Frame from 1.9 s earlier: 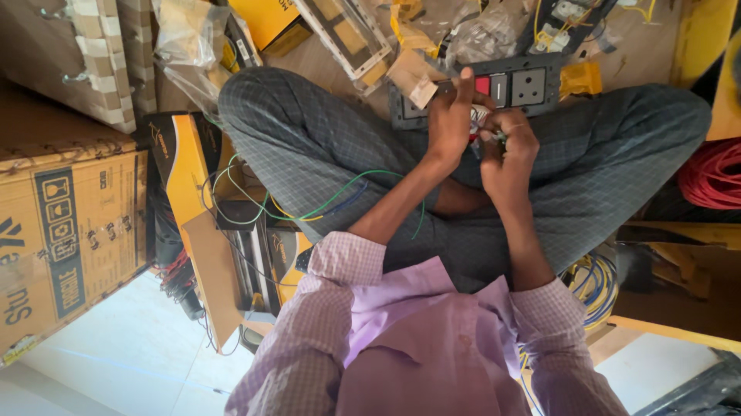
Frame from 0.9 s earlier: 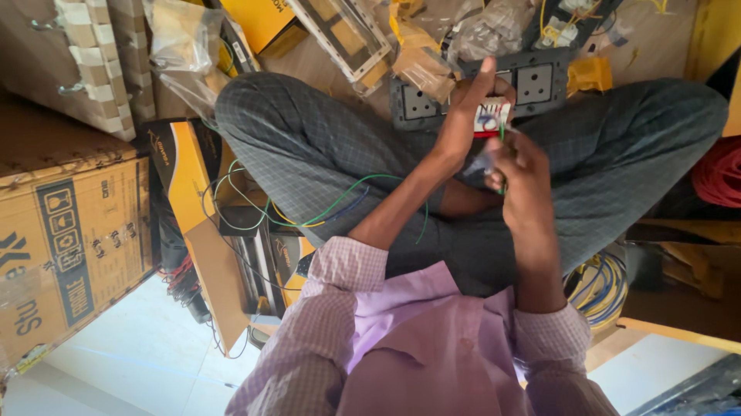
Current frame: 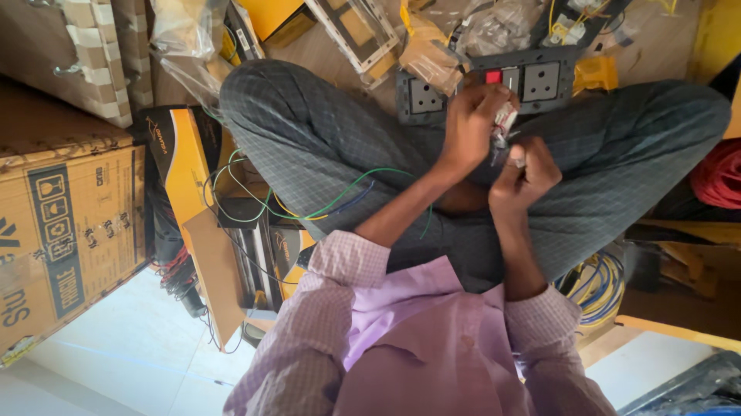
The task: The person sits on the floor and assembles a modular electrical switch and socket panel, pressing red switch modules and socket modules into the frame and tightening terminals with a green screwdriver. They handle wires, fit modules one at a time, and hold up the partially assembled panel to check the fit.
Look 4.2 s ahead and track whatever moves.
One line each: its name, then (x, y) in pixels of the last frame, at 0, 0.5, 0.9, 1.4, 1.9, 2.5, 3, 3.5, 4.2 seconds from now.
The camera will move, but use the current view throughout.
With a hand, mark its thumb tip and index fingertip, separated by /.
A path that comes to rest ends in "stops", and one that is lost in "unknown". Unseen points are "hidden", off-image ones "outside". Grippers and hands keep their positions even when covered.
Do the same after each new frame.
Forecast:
red and white switch module: (504, 121) (523, 133) (525, 137) (528, 149) (515, 100) (510, 95) (496, 90) (513, 123) (521, 130)
green screwdriver: (515, 148) (544, 148) (550, 147) (552, 177) (564, 194) (565, 140) (574, 126) (584, 133) (582, 131)
small clear plastic wrapper: (500, 147) (532, 163) (536, 162) (550, 186) (543, 193) (528, 138) (529, 146) (568, 150) (561, 144)
left hand: (503, 95)/(511, 113) (529, 114)/(534, 129) (535, 124)/(541, 120) (545, 181)/(554, 150) (523, 130)/(531, 95) (511, 78)/(518, 77) (532, 88)/(520, 84) (546, 139)/(547, 126) (553, 144)/(556, 135)
right hand: (519, 143)/(515, 152) (542, 162)/(535, 168) (556, 155)/(543, 164) (572, 171)/(555, 181) (556, 182)/(554, 188) (529, 129)/(540, 122) (540, 136)/(560, 120) (588, 143)/(589, 117) (572, 137)/(578, 120)

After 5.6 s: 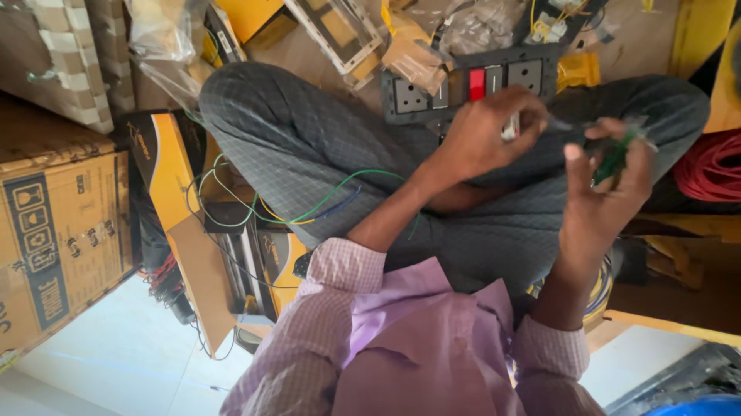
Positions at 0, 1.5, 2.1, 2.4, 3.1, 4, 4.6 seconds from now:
red and white switch module: (511, 126) (507, 98) (502, 138) (504, 148) (510, 100) (620, 108) (519, 107)
green screwdriver: (614, 158) (541, 107) (585, 125) (608, 125) (541, 140) (639, 137) (556, 122)
small clear plastic wrapper: (631, 133) (661, 158) stops
left hand: (536, 129)/(537, 117) (506, 79)/(515, 71) (513, 130)/(511, 119) (517, 124)/(520, 122) (486, 104)/(503, 63) (430, 49)/(434, 48) (504, 101)/(524, 64)
right hand: (560, 152)/(598, 130) (511, 105)/(523, 94) (553, 126)/(560, 118) (603, 126)/(609, 118) (509, 130)/(538, 112) (605, 130)/(631, 115) (530, 120)/(534, 99)

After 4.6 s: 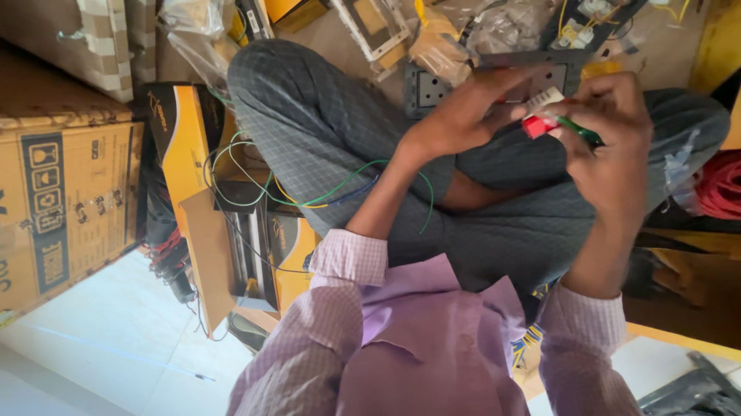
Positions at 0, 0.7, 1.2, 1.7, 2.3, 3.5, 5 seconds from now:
red and white switch module: (542, 112) (630, 71) (551, 100) (518, 104) (518, 108) (511, 89) (476, 95)
green screwdriver: (578, 129) (652, 115) (562, 133) (532, 121) (537, 122) (527, 110) (485, 114)
left hand: (526, 106)/(550, 71) (476, 61)/(475, 25) (458, 82)/(460, 72) (462, 83)/(459, 66) (488, 102)/(498, 82) (479, 112)/(477, 105) (465, 72)/(458, 66)
right hand: (551, 127)/(558, 105) (605, 83)/(635, 75) (533, 106)/(561, 112) (504, 110)/(529, 111) (504, 114)/(528, 113) (500, 100)/(526, 93) (470, 108)/(489, 103)

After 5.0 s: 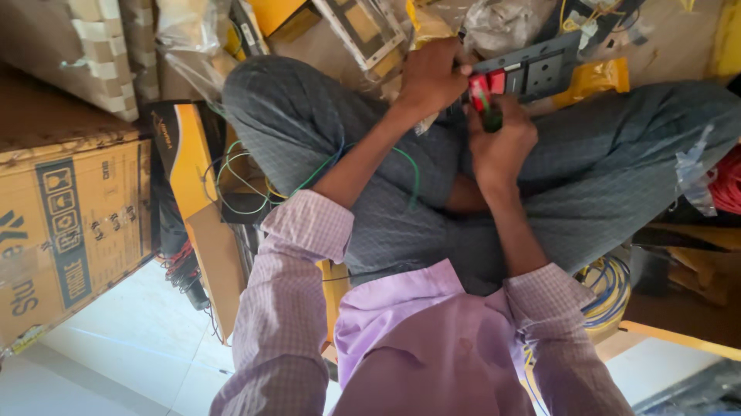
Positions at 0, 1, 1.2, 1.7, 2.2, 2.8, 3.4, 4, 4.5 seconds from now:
dark grey switch and socket panel: (496, 79) (500, 79) (498, 78) (503, 81) (529, 77) (517, 75) (522, 69) (490, 79) (485, 90)
red and white switch module: (479, 91) (492, 89) (486, 90) (485, 85) (502, 84) (493, 90) (499, 81) (482, 88) (470, 93)
green screwdriver: (490, 111) (532, 107) (526, 102) (529, 92) (555, 100) (539, 97) (545, 94) (541, 114) (543, 91)
left hand: (468, 67)/(461, 60) (479, 58)/(475, 53) (485, 57)/(481, 50) (491, 88)/(483, 56) (503, 84)/(494, 53) (492, 82)/(479, 53) (503, 67)/(495, 33) (506, 61)/(493, 47) (443, 105)/(459, 52)
right hand: (473, 105)/(492, 99) (492, 106)/(499, 95) (491, 107)/(498, 100) (494, 95)/(543, 87) (508, 93)/(529, 80) (489, 99)/(510, 83) (501, 87)/(513, 83) (517, 114)/(510, 118) (507, 105)/(540, 56)

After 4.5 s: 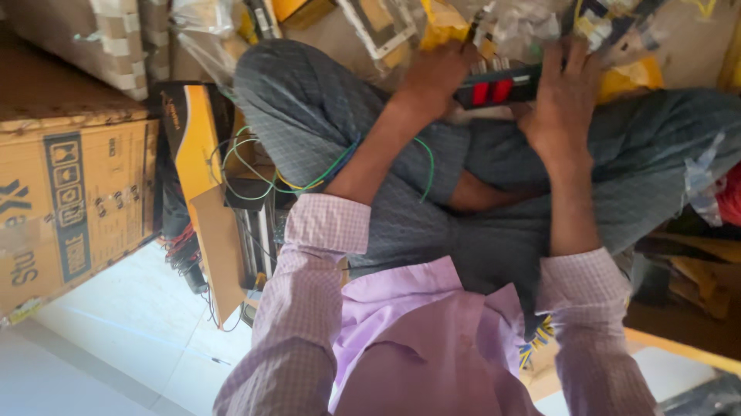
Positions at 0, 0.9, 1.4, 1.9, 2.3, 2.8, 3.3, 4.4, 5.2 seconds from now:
dark grey switch and socket panel: (496, 89) (507, 75) (504, 79) (503, 81) (503, 82) (501, 83) (503, 83) (515, 95) (510, 86)
red and white switch module: (479, 92) (491, 74) (488, 80) (488, 81) (488, 83) (488, 83) (488, 83) (497, 93) (494, 85)
green screwdriver: (554, 94) (559, 56) (539, 63) (556, 61) (541, 67) (554, 63) (541, 66) (668, 87) (662, 79)
left hand: (452, 104)/(471, 51) (477, 70)/(484, 46) (468, 88)/(485, 43) (478, 75)/(484, 54) (464, 97)/(480, 48) (474, 82)/(481, 54) (459, 97)/(481, 41) (475, 56)/(478, 47) (463, 49)/(470, 34)
right hand: (516, 107)/(553, 58) (527, 86)/(559, 61) (530, 101)/(553, 64) (531, 84)/(557, 69) (530, 105)/(553, 67) (535, 83)/(552, 68) (530, 102)/(549, 68) (708, 77)/(662, 82) (698, 74)/(674, 64)

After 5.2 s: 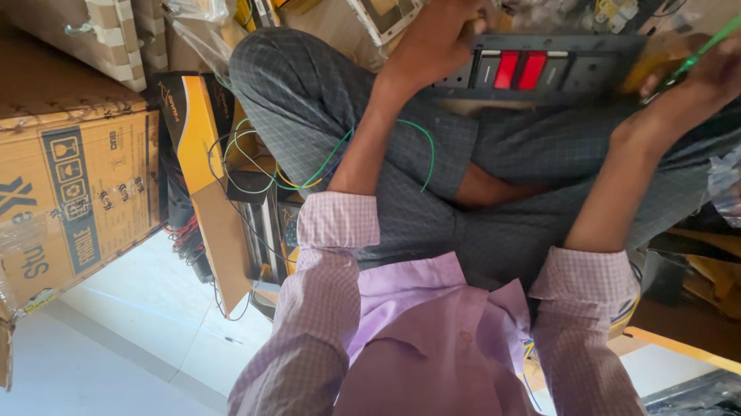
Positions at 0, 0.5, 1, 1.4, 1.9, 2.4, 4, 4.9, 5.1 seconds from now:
dark grey switch and socket panel: (523, 69) (510, 77) (510, 77) (510, 77) (510, 77) (510, 77) (506, 75) (524, 62) (531, 73)
red and white switch module: (506, 69) (493, 77) (493, 77) (493, 77) (493, 77) (493, 77) (490, 75) (538, 60) (540, 62)
green screwdriver: (692, 60) (685, 36) (680, 32) (556, 92) (565, 89) (570, 95) (659, 51) (666, 53) (594, 66)
right hand: (734, 54)/(706, 43) (696, 41)/(665, 55) (655, 48)/outside (536, 102)/(605, 13) (545, 112)/(561, 30) (572, 126)/(552, 48) (641, 57)/(643, 39) (641, 63)/(639, 57) (588, 86)/(584, 73)

